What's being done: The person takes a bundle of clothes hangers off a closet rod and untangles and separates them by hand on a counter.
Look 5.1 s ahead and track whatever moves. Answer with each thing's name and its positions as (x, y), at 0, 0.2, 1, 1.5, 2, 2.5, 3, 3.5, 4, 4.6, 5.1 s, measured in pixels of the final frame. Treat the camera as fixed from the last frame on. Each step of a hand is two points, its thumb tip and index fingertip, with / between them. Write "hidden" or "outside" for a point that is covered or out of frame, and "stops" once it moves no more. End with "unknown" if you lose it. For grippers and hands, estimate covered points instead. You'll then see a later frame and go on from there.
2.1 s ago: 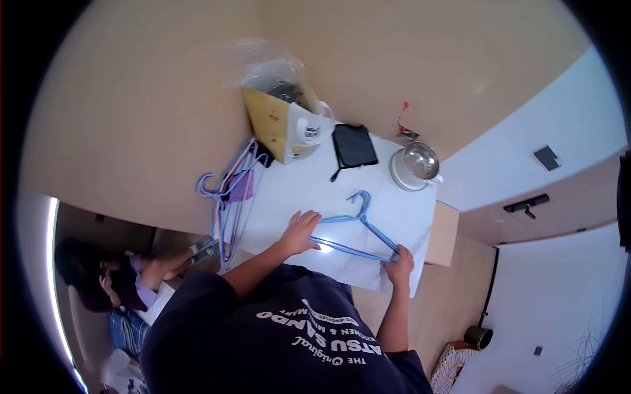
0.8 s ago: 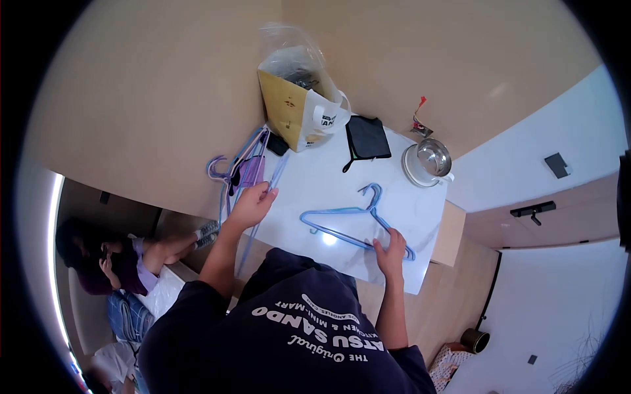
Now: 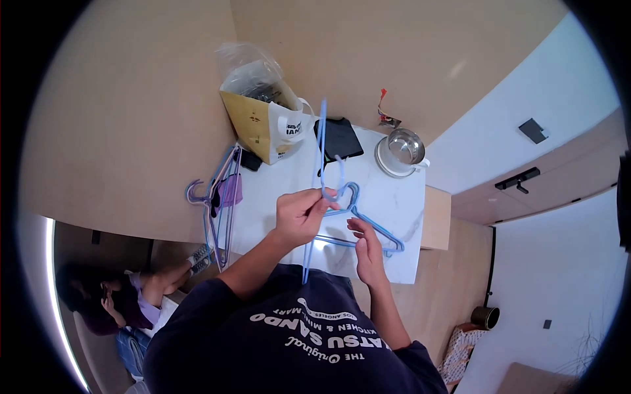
pale blue hanger: (317, 192) (317, 191) (324, 212) (342, 209) (348, 227) (347, 228) (345, 227) hidden hidden hidden hidden
dark purple wire hanger: (222, 205) (222, 205) (222, 205) (222, 205) (222, 205) (222, 205) (222, 205) (222, 205) (220, 201) (236, 209) (284, 170)
left hand: (328, 197)/(332, 194) (332, 190)/(336, 183) (339, 211)/(339, 195) (322, 223)/(323, 186) (309, 242)/(316, 216) (309, 240)/(316, 215) (302, 227)/(295, 206) (212, 212)/(206, 208) (211, 210)/(205, 206) (240, 215)/(240, 214) (282, 177)/(296, 179)
right hand: (357, 237)/(352, 221) (340, 251)/(350, 224) (373, 239)/(386, 216) (383, 247)/(394, 223) (387, 259)/(394, 234) (383, 256)/(391, 231) (383, 253)/(393, 229) (376, 235)/(384, 220) (375, 237)/(382, 223) (374, 237)/(381, 224) (342, 237)/(355, 210)

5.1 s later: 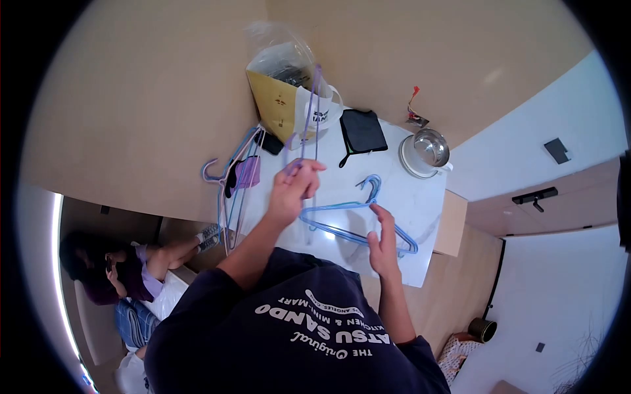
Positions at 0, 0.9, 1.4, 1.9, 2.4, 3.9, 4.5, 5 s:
dark purple wire hanger: (309, 159) (343, 193) (355, 199) (372, 210) (365, 221) (359, 221) stops
pale pink hanger: (235, 187) (235, 187) (235, 187) (235, 187) (235, 187) (234, 194) (242, 208) (305, 153)
left hand: (306, 166)/(320, 170) (366, 178)/(379, 192) (378, 195)/(381, 195) (324, 217)/(331, 190) (326, 228)/(328, 203) (226, 195)/(224, 195) (254, 204)/(252, 206) (275, 188)/(286, 186)
right hand: (359, 234)/(376, 208) (391, 234)/(405, 221) (399, 231)/(417, 218) (405, 246)/(415, 225) (397, 249)/(405, 229) (384, 235)/(394, 218) (385, 235)/(396, 219) (372, 225)/(381, 206)

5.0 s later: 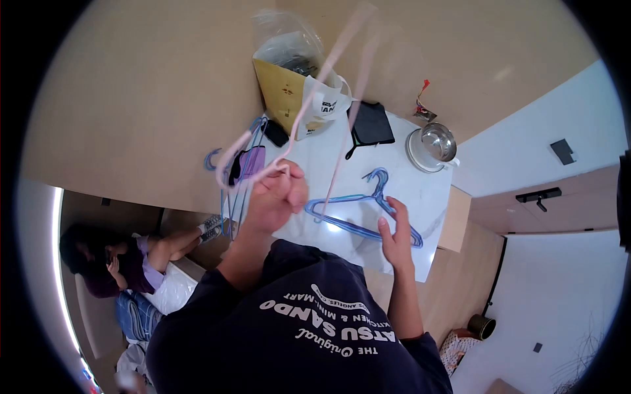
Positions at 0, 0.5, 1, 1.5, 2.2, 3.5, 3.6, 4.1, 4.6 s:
pale pink hanger: (315, 143) (326, 182) (324, 181) (367, 202) (375, 213) stops
left hand: (285, 179)/(296, 177) (363, 186)/(364, 184) (362, 187)/(357, 171) (312, 212)/(317, 173) (333, 225)/(336, 197) (231, 180)/(228, 177) (232, 180)/(230, 177) (228, 174)/(228, 175) (239, 187)/(239, 193)
right hand: (380, 219)/(390, 199) (355, 240)/(380, 208) (373, 230)/(392, 206) (410, 248)/(419, 225) (409, 248)/(421, 227) (397, 227)/(407, 213) stops

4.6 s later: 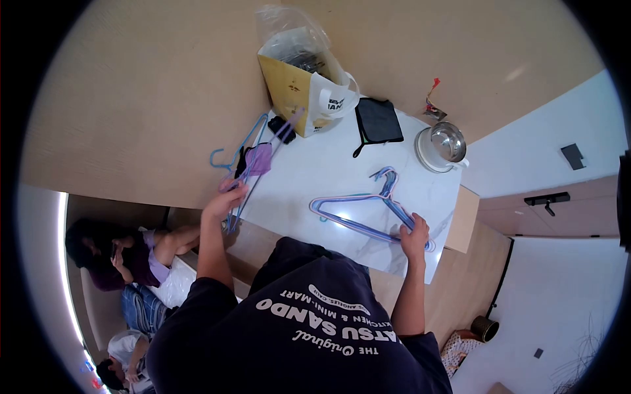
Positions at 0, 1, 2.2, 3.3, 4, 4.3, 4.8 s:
lavender hanger: (254, 175) (361, 186) (389, 215) (375, 215) (375, 215) (375, 215) hidden
bright blue wire hanger: (243, 170) (243, 170) (243, 170) (243, 170) (239, 174) (274, 179) (361, 182)
left hand: (244, 185)/(243, 192) (373, 185)/(381, 175) (333, 223)/(339, 195) (313, 195)/(308, 185) (235, 184)/(231, 188) (243, 188)/(241, 198) (384, 200)/(386, 212)
right hand: (403, 228)/(414, 214) (397, 237)/(411, 223) (430, 249)/(437, 235) (412, 239)/(420, 223) (399, 222)/(411, 210) (405, 223)/(416, 211) (452, 232)/(431, 209)

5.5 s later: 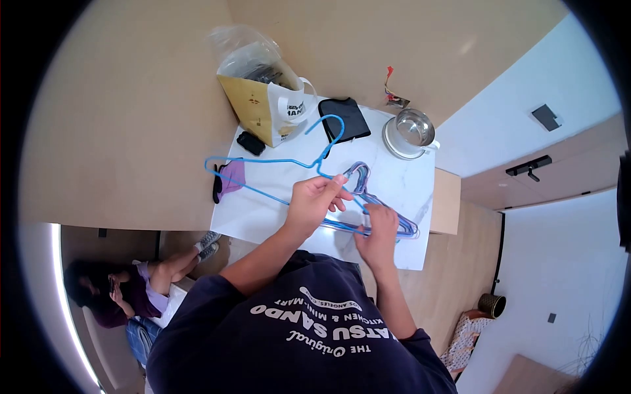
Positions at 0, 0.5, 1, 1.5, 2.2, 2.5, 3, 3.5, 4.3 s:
stack of blue hangers: (358, 211) (358, 211) (360, 212) (357, 210) (348, 223) (348, 227) (353, 197) (338, 202) (333, 212)
bright blue wire hanger: (301, 184) (357, 213) (359, 212) (355, 210) (345, 224) (346, 228) (344, 200) (325, 201) (320, 213)
left hand: (342, 181)/(346, 185) (316, 204)/(311, 187) (315, 210)/(316, 198) (309, 207)/(313, 200) (305, 212)/(309, 206) (305, 212)/(309, 207) (329, 195)/(322, 172) (328, 189)/(350, 194) (328, 201)/(343, 202)
right hand: (363, 230)/(365, 210) (412, 239)/(410, 229) (354, 193)/(351, 186) (359, 214)/(366, 206) (365, 223)/(369, 218) (367, 226)/(372, 223) (364, 218)/(373, 214) (337, 230)/(350, 223) (336, 233)/(338, 198)

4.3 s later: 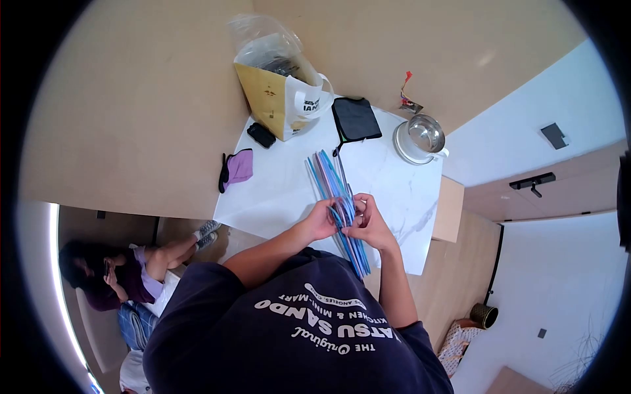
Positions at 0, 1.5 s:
stack of blue hangers: (339, 211) (326, 226)
bright blue wire hanger: (328, 211) (311, 233)
left hand: (336, 199)/(351, 201) (312, 234)/(345, 223)
right hand: (344, 232)/(348, 197) (326, 250)/(325, 245)

